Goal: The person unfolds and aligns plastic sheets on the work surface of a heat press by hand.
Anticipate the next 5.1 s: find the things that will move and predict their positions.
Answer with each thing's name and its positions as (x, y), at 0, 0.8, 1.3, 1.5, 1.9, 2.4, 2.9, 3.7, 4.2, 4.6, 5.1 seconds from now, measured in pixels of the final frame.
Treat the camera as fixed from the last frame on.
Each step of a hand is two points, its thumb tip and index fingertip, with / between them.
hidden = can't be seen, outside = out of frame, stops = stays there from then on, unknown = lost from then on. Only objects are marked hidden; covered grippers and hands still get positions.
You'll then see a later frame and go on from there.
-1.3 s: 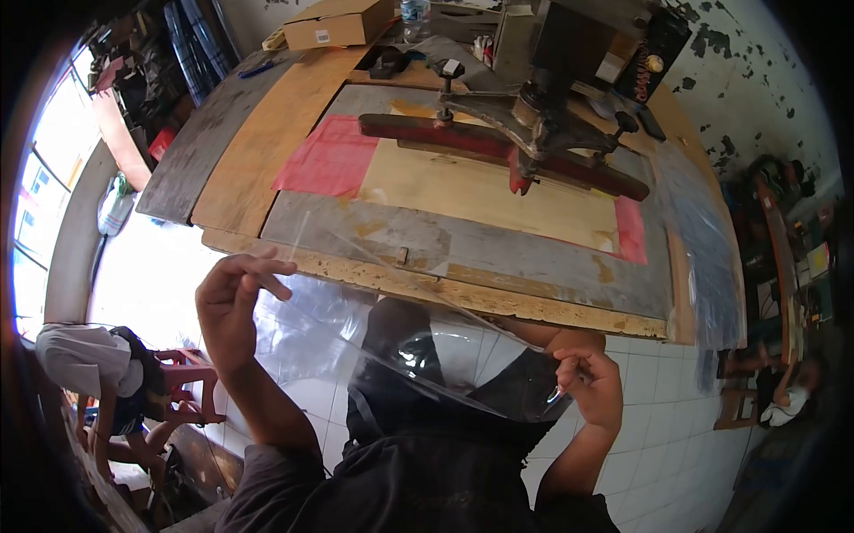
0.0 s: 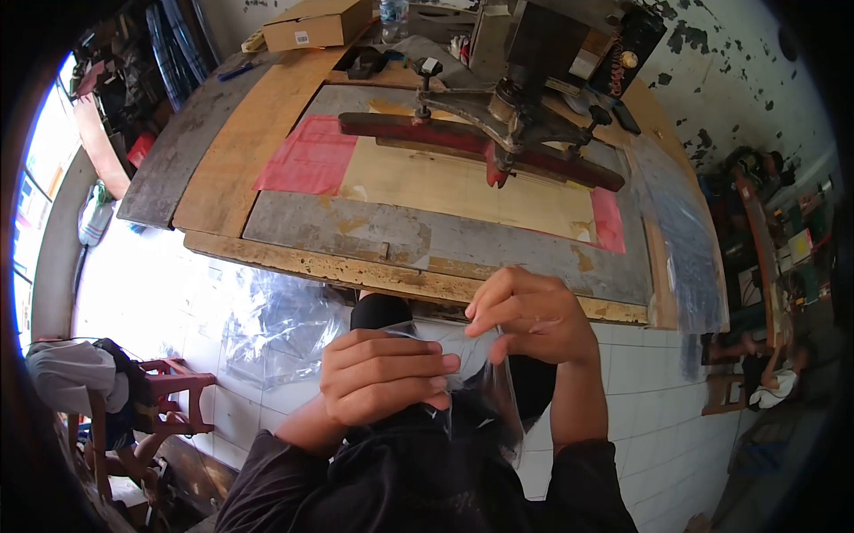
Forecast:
clear plastic sheet: (474, 386) (482, 385) (479, 369) (480, 365) (483, 362) (481, 360) (483, 357) (490, 352) (508, 340) (521, 357) (514, 379)
left hand: (455, 398)/(434, 379) (469, 364)/(466, 351) (466, 328)/(464, 313) (467, 321)/(463, 312) (469, 313)/(465, 303) (470, 314)/(463, 303) (457, 315)/(453, 301) (467, 313)/(462, 305) (445, 304)/(444, 298) (458, 384)/(468, 363) (499, 350)/(496, 358)
right hand: (489, 375)/(471, 328) (482, 357)/(479, 339) (463, 345)/(473, 308) (469, 332)/(477, 306) (471, 327)/(482, 300) (472, 323)/(485, 302) (493, 307)/(502, 296) (507, 300)/(513, 294) (582, 271)/(581, 264) (618, 297)/(614, 289) (621, 337)/(621, 331)

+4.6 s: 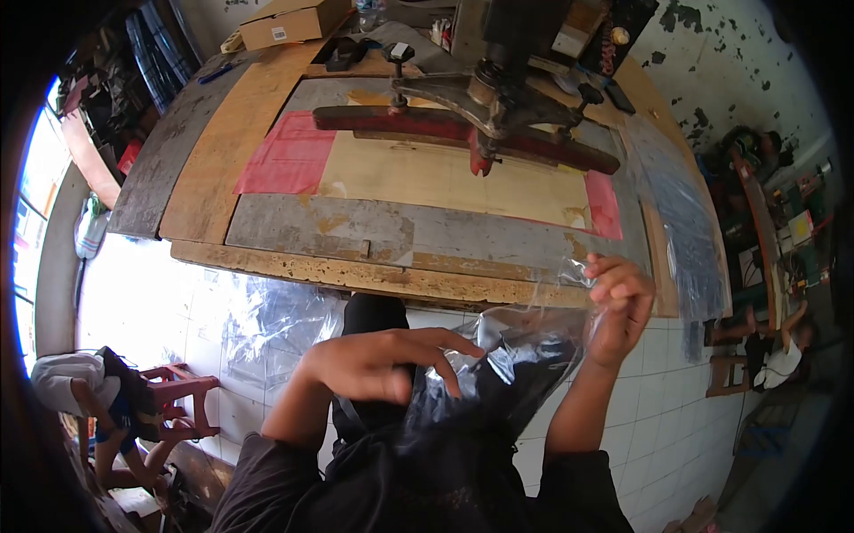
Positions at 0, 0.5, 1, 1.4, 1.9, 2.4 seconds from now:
clear plastic sheet: (510, 360) (502, 385) (504, 381) (533, 341) (562, 330) (481, 290)
left hand: (443, 390)/(454, 366) (486, 352)/(486, 359) (478, 345)/(468, 336) (500, 445)/(487, 304) (451, 338)/(461, 323) (404, 220)/(400, 175)
right hand: (613, 295)/(610, 285) (616, 342)/(616, 333) (623, 340)/(628, 333) (625, 285)/(627, 279) (673, 300)/(676, 289) (608, 248)/(604, 243)

